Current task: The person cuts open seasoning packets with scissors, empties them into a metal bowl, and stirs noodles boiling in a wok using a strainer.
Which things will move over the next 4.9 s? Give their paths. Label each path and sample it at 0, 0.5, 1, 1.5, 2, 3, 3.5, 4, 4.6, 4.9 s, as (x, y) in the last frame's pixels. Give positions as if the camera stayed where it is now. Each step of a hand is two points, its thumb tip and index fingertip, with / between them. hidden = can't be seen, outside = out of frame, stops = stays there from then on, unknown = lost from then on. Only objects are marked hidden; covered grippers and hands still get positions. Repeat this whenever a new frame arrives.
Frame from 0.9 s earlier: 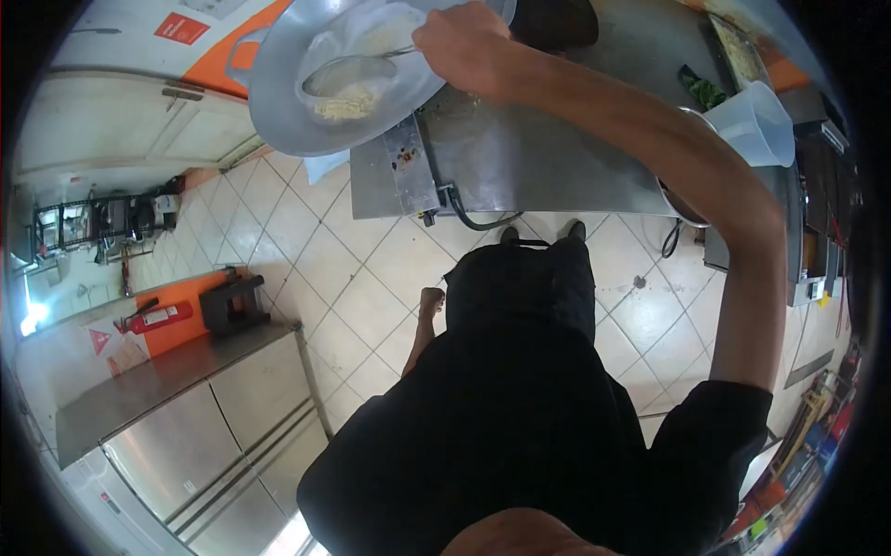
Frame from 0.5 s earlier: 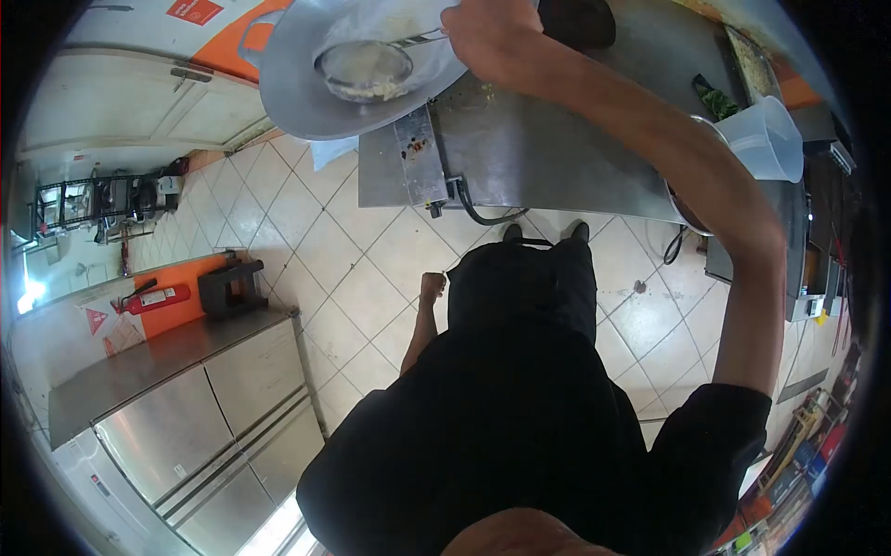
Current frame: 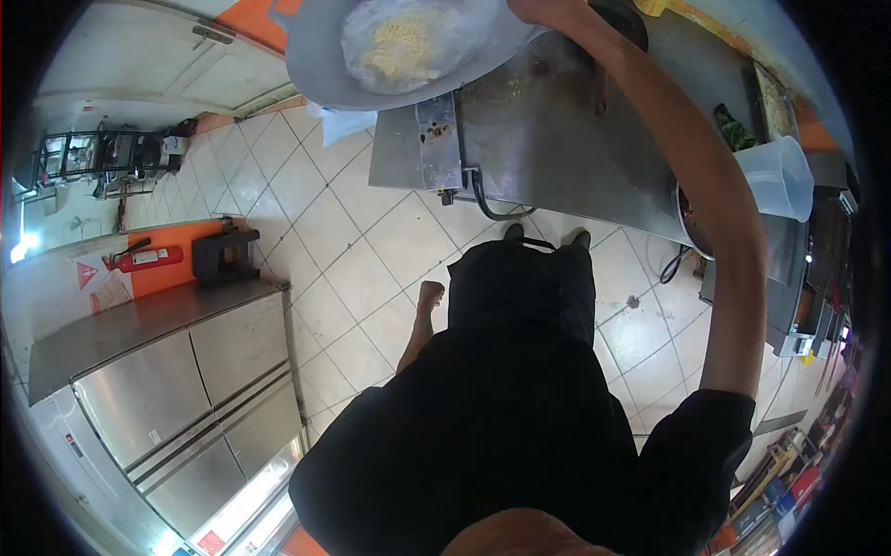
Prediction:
long-handled wire mesh strainer: (405, 40) (400, 39) (425, 49) (408, 47) (406, 40) (402, 27) hidden hidden outside outside
yellow instant noodles: (398, 47) (390, 74) (418, 49) (387, 41) (396, 46) (416, 57) (425, 40) stops
right hand: outside (533, 39)/(533, 31) (518, 68)/(527, 71) (493, 22)/(494, 23) unknown

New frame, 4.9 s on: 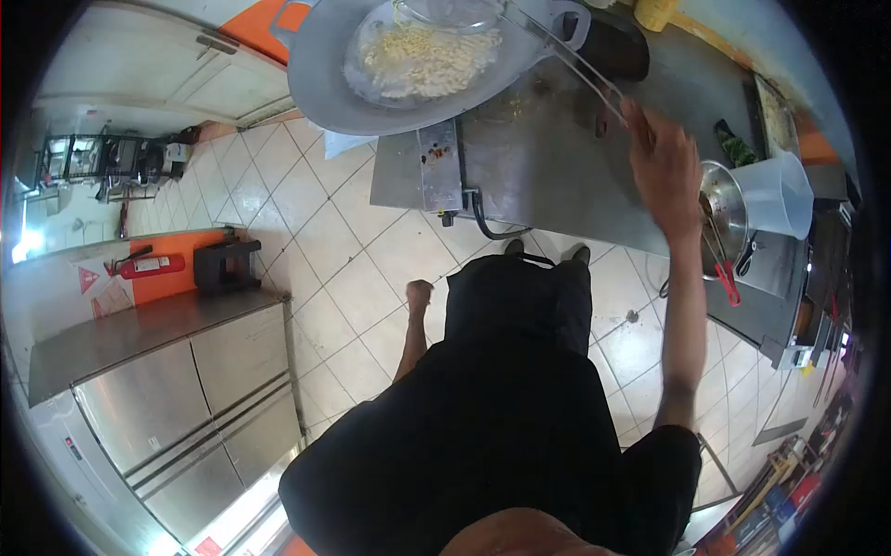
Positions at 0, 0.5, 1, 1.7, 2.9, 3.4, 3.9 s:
long-handled wire mesh strainer: (459, 13) (477, 32) (485, 6) (512, 5) outside (502, 0) (558, 19)
left hand: (425, 283)/(429, 286) (319, 127)/(323, 119) (412, 37)/(412, 25) (407, 29)/(417, 33) (395, 2)/(397, 2) (380, 16)/(385, 13) (397, 37)/(386, 31)
right hand: (629, 108)/(639, 127) (638, 171)/(635, 181) (637, 161)/(637, 182) (638, 144)/(637, 169) (614, 162)/(611, 184) (623, 165)/(623, 189) (643, 199)/(633, 217)

